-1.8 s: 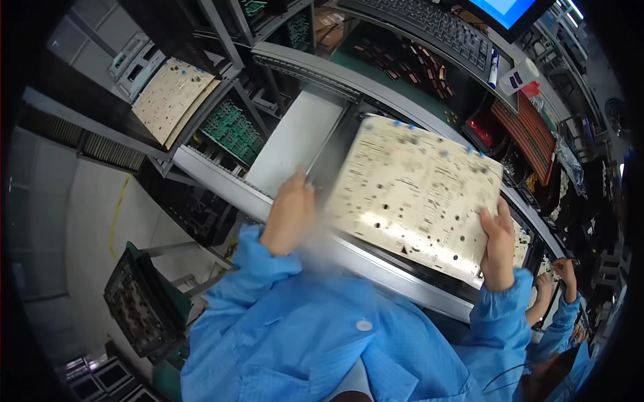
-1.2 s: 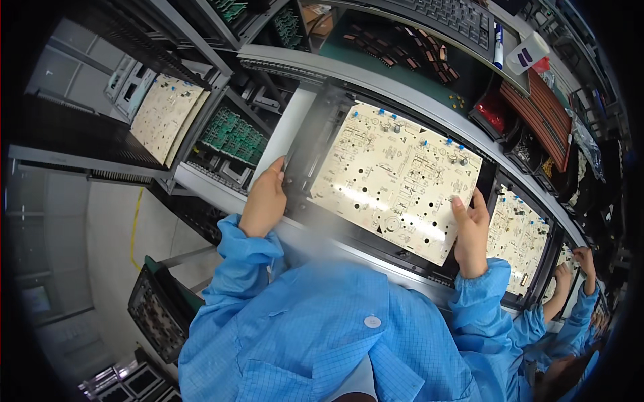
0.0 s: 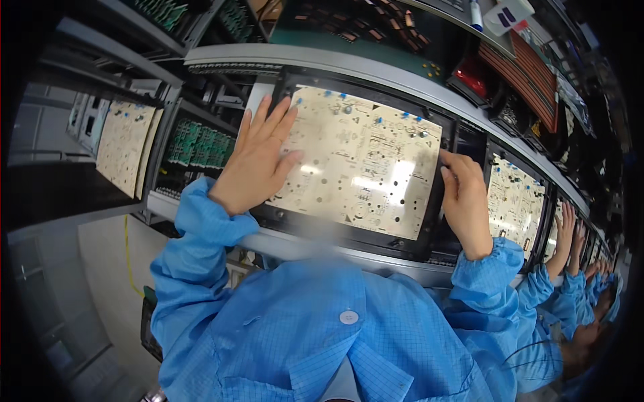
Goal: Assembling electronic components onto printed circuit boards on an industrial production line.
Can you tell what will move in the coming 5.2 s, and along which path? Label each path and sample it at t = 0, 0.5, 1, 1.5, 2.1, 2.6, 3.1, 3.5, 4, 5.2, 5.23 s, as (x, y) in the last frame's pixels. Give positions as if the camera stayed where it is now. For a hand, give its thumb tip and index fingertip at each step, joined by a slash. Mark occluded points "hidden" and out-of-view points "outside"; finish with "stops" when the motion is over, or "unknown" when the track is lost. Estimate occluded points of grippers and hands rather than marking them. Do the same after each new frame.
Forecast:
left hand: (295, 153)/(293, 110) (314, 94)/(312, 79) (313, 93)/(306, 89) (285, 95)/(290, 88) (263, 208)/(271, 195) (296, 215)/(292, 203) (303, 195)/(292, 181) (386, 51)/(381, 33) (377, 49)/(379, 35) (307, 208)/(321, 188) (304, 209)/(319, 187)
right hand: (451, 169)/(450, 151) (438, 116)/(434, 110) (452, 155)/(447, 140) (443, 212)/(450, 193) (413, 249)/(419, 229) (430, 236)/(441, 216) (434, 215)/(448, 203) (426, 68)/(430, 50) (411, 50)/(419, 39) (488, 224)/(504, 198) (481, 224)/(496, 199)

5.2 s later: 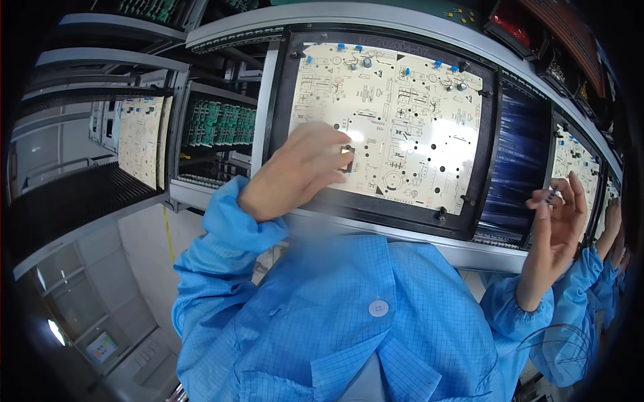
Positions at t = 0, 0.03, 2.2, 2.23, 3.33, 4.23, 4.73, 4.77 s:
black chip with copper-colored top: (551, 195) (545, 196) (463, 179) stops
small black transistor: hidden hidden hidden hidden hidden (436, 96) (454, 89) (454, 89)
left hand: (336, 184)/(351, 159) (334, 185)/(349, 159) (550, 45)/(552, 39) (552, 40)/(555, 34) (463, 98)/(481, 95) (430, 103)/(434, 94) (450, 97)/(453, 85) (449, 97)/(453, 85)
right hand: (548, 204)/(566, 173) (540, 204)/(557, 173) (539, 61)/(537, 60) (539, 61)/(538, 60) (542, 59)/(538, 56) (497, 170)/(496, 163) (485, 176)/(491, 168) (488, 175)/(493, 168)

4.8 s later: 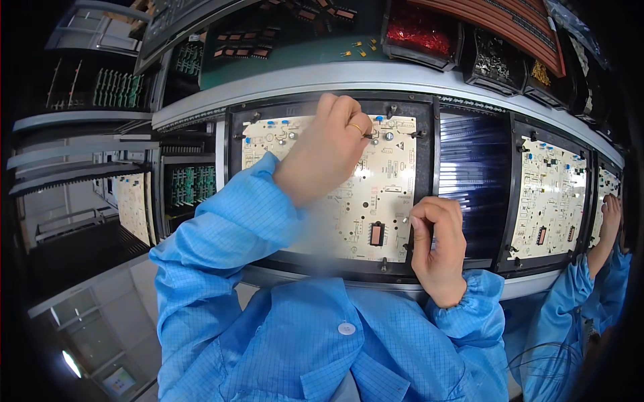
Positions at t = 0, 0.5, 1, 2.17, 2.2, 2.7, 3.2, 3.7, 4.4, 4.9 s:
left hand: (364, 145)/(366, 132) (362, 146)/(369, 132) (364, 144)/(367, 130) (367, 147)/(367, 139) (367, 147)/(367, 139) (373, 146)/(373, 138) (364, 151)/(371, 142) stops
right hand: (417, 219)/(417, 213) (428, 218)/(429, 214) (433, 217)/(434, 212) (438, 219)/(441, 213) (439, 219)/(441, 213) (439, 218)/(440, 213) (458, 211)/(460, 204) (459, 209)/(461, 197) stops

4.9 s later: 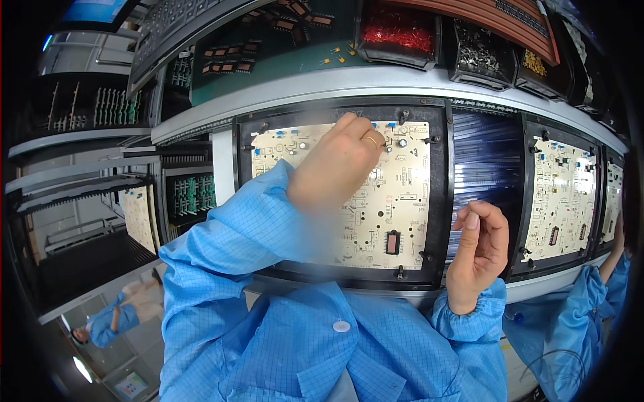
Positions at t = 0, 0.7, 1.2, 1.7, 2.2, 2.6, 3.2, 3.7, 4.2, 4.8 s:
small black transistor: hidden hidden hidden hidden hidden (325, 201) (292, 195) (302, 170) (311, 147) (317, 149)
left hand: (369, 155)/(376, 150) (365, 157)/(378, 150) (370, 158)/(382, 149) (343, 154)/(365, 136) (335, 210)/(341, 196) (317, 209)/(319, 198) (287, 201)/(291, 191) (298, 172)/(299, 161) (305, 156)/(304, 145) (308, 156)/(310, 144)
right hand: (469, 218)/(470, 204) (472, 218)/(474, 204) (474, 218)/(476, 203) (448, 184)/(449, 174) (440, 176)/(441, 168) (442, 176)/(440, 167) (449, 182)/(442, 169) (452, 229)/(449, 222) (466, 217)/(468, 217) (467, 217)/(469, 218)

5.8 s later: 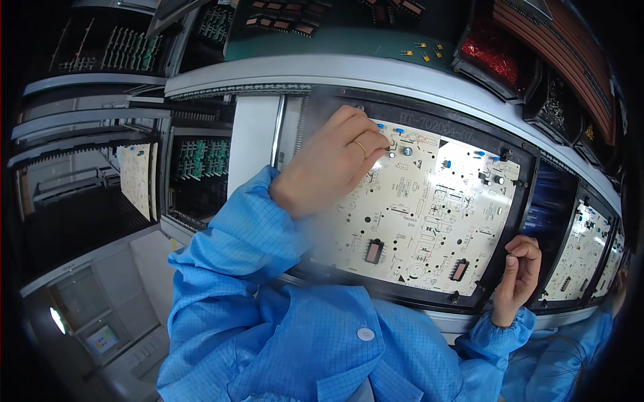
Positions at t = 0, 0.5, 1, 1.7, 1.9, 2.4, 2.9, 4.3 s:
cream printed circuit board: (422, 208) (422, 208) (422, 208) (422, 208) (422, 208) (422, 208) (422, 208) (435, 209)
small black transistor: (388, 148) (392, 149) hidden hidden hidden hidden hidden (356, 126)
left hand: (378, 157)/(385, 146) (381, 158)/(387, 146) (376, 162)/(386, 148) (381, 163)/(393, 152) (381, 163)/(392, 154) (383, 168)/(399, 154) (382, 178)/(407, 153) (331, 204)/(331, 170)
right hand: (510, 253)/(513, 253) (512, 253)/(515, 252) (515, 253)/(518, 253) (517, 251)/(519, 250) (517, 252)/(520, 251) (520, 253)/(523, 251) (533, 254)/(537, 248) (452, 203)/(452, 194)

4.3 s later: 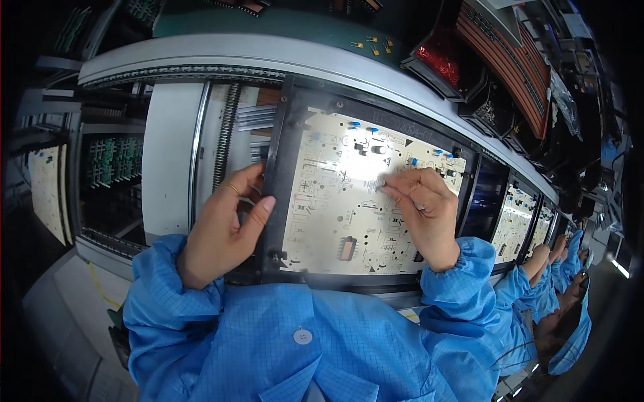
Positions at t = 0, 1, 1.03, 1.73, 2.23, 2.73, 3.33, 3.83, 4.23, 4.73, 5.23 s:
cream printed circuit board: (376, 198) (326, 178) stops
black board carrier frame: (373, 198) (325, 179) stops
small red LED: hidden hidden hidden (406, 237) (414, 255) (408, 248) (411, 245) (408, 245) (419, 215) (417, 210) (427, 223)
left hand: (269, 203)/(264, 165) (159, 204)/(152, 174) (164, 209)/(157, 178) (393, 229)/(412, 232) (413, 261)/(412, 262) (407, 253)/(409, 251) (403, 251)/(406, 253) (400, 250)/(402, 250) (373, 232)/(388, 223) (370, 234)/(386, 224) (354, 214)/(392, 218)
right hand: (392, 191)/(392, 183) (470, 70)/(461, 61) (471, 71)/(461, 61) (414, 238)/(411, 233) (411, 251)/(409, 246) (410, 244)/(413, 242) (418, 247)/(409, 246) (416, 241)/(413, 239) (423, 217)/(425, 217) (423, 213)/(425, 211) (426, 233)/(429, 225)

